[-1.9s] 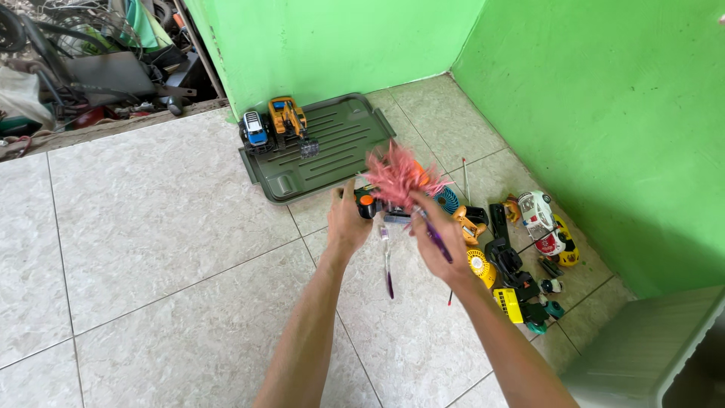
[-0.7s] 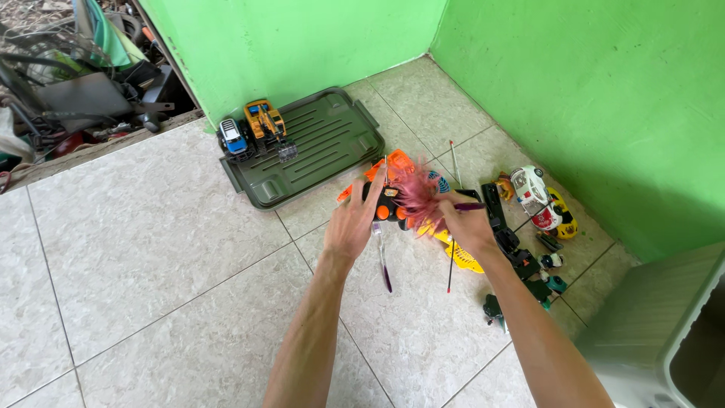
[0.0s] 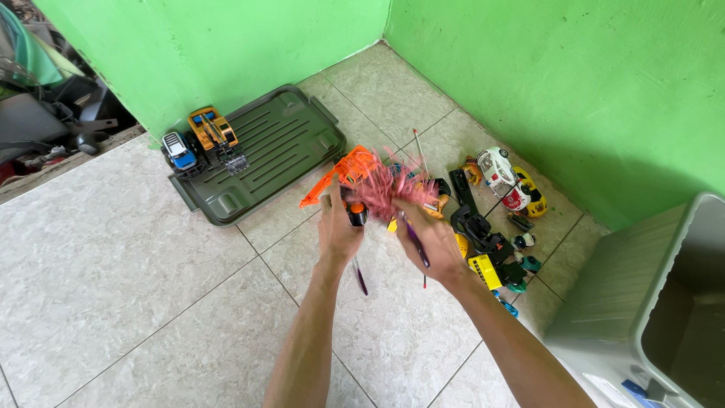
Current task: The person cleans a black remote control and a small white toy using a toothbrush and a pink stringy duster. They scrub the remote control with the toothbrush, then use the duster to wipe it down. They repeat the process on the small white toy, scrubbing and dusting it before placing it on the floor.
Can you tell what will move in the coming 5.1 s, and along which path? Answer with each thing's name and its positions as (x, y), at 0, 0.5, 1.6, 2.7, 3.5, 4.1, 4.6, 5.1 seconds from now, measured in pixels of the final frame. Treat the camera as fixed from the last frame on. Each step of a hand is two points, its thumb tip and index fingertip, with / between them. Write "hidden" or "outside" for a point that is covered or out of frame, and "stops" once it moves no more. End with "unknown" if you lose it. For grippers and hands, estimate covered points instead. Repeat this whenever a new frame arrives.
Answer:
black remote control with orange buttons: (369, 209) (384, 226) (397, 216) (426, 227) (353, 198) (281, 208) (282, 199) (274, 200)
pink stringy duster: (392, 198) (415, 208) (438, 210) (453, 279) stops
left hand: (357, 215)/(334, 171) (349, 228)/(369, 184) (389, 229)/(386, 199) (411, 240)/(417, 209) (351, 217)/(328, 177) (253, 199)/(254, 191) (265, 198)/(252, 182) (251, 195)/(249, 183)
right hand: (401, 222)/(398, 203) (431, 216)/(425, 214) (465, 206)/(447, 206) (447, 217)/(445, 216) (379, 197)/(374, 178) (289, 205)/(291, 183) (302, 183)/(293, 178) (289, 189)/(291, 175)

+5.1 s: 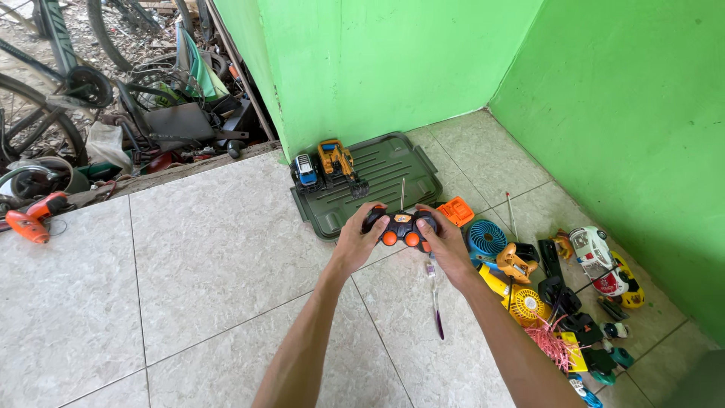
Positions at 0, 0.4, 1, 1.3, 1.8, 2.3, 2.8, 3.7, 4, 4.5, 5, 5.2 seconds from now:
black remote control with orange buttons: (401, 227) (396, 216) (386, 191) (399, 180) (404, 154) (383, 143) (365, 150) (369, 144) (372, 139) (367, 145) stops
left hand: (387, 218)/(383, 208) (381, 210)/(371, 197) (371, 189)/(357, 175) (388, 176)/(372, 163) (399, 151)/(380, 133) (374, 150)/(366, 122) (355, 147)/(346, 136) (364, 145)/(356, 120) (377, 150)/(372, 121) (380, 154)/(379, 131) (376, 168)/(377, 145) (380, 175)/(383, 154)
right hand: (418, 220)/(415, 209) (401, 214)/(404, 199) (390, 184)/(393, 169) (406, 169)/(406, 155) (422, 140)/(416, 127) (401, 127)/(396, 118) (379, 133)/(376, 125) (386, 132)/(387, 118) (396, 129)/(395, 113) (405, 139)/(404, 122) (409, 158)/(409, 139) (410, 167)/(413, 147)

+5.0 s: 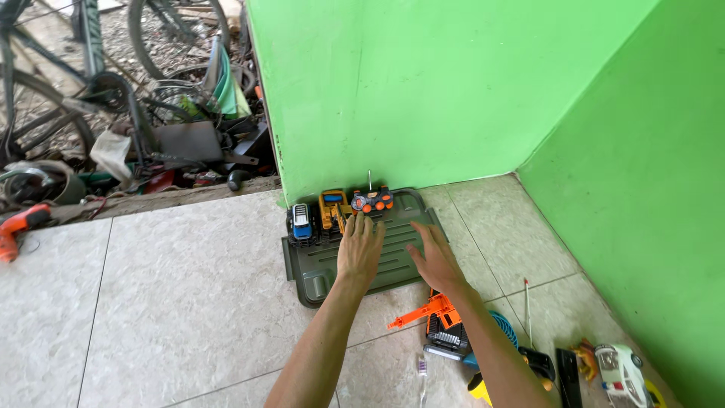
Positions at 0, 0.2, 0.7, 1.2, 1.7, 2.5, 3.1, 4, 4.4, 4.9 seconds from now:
left hand: (371, 247)/(377, 220) (374, 257)/(381, 233) (401, 300)/(418, 274) (464, 358)/(488, 330) outside/(559, 397) outside outside outside outside outside
right hand: (410, 246)/(414, 223) (410, 259)/(416, 235) (456, 316)/(468, 287) (532, 393)/(549, 364) outside outside outside outside outside outside

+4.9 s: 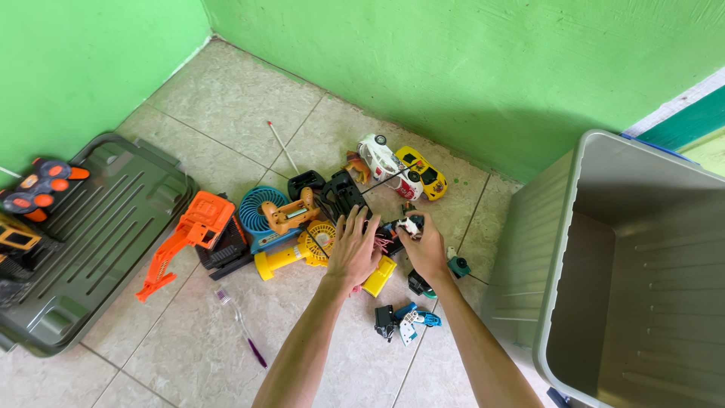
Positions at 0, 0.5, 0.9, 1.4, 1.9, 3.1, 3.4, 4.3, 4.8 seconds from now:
purple and clear toothbrush: (242, 328) (242, 328) (242, 328) (242, 328) (248, 337) (185, 279) (198, 262) (162, 313) (169, 312)
small white and black toy: (410, 226) (345, 225) (278, 236) (192, 274) (177, 316) (162, 289) (168, 282) (144, 267) (160, 270)
left hand: (377, 246)/(376, 213) (340, 245)/(333, 215) (267, 262)/(253, 223) (186, 293)/(176, 271) (174, 334)/(165, 318) (135, 321)/(132, 297) (138, 311)/(132, 282) (131, 292)/(104, 280) (141, 296)/(123, 277)
right hand: (399, 231)/(409, 214) (356, 217)/(344, 215) (290, 230)/(275, 240) (216, 277)/(222, 270) (237, 328)/(247, 316) (175, 284)/(184, 284) (195, 270)/(203, 280) (169, 340)/(183, 338) (180, 328)/(192, 323)

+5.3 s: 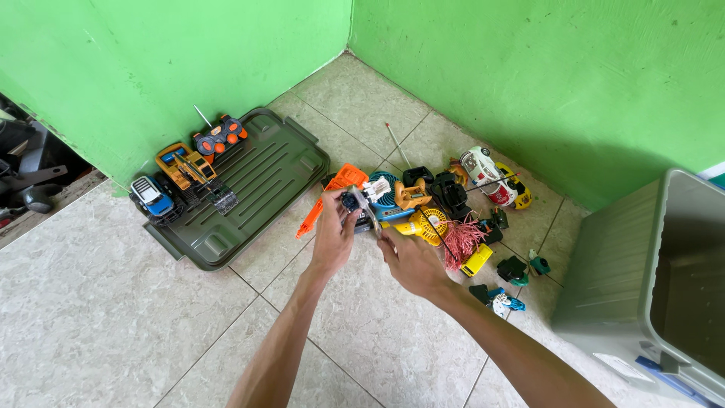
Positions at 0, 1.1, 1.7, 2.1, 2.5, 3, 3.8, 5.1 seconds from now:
purple and clear toothbrush: (377, 229) (382, 236) (379, 233) (378, 237) (371, 275) (292, 350) (190, 350) (179, 346)
small white and black toy: (360, 197) (365, 200) (365, 203) (369, 211) (353, 222) (276, 259) (191, 280) (161, 284)
left hand: (358, 209)/(347, 195) (366, 213)/(351, 197) (362, 211)/(357, 186) (363, 214)/(361, 194) (347, 225)/(345, 204) (274, 267)/(259, 244) (198, 294)/(174, 269) (173, 295)/(149, 280)
right hand: (382, 244)/(385, 240) (382, 247)/(384, 252) (378, 243)/(383, 251) (373, 244)/(375, 248) (367, 271)/(367, 274) (297, 329)/(298, 331) (226, 329)/(236, 335) (232, 330)/(241, 321)

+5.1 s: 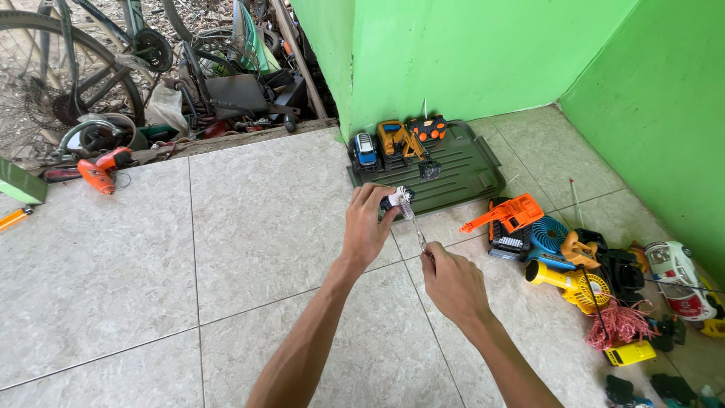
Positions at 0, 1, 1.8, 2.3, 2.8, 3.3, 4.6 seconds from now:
purple and clear toothbrush: (420, 238) (428, 249) (443, 263) (449, 259) (458, 267) (459, 264) (467, 256)
small white and black toy: (395, 201) (412, 217) (428, 223) (434, 221) (441, 221) (439, 223) (450, 232)
left hand: (396, 212)/(392, 193) (416, 230)/(408, 195) (412, 233)/(426, 210) (417, 239)/(434, 222) (441, 232)/(439, 206) (442, 232)/(433, 216) (453, 241)/(443, 225)
right hand: (424, 258)/(429, 256) (431, 261)/(433, 261) (442, 274)/(442, 286) (448, 266)/(449, 277) (452, 273)/(452, 282) (453, 274)/(452, 282) (465, 269)/(468, 273)

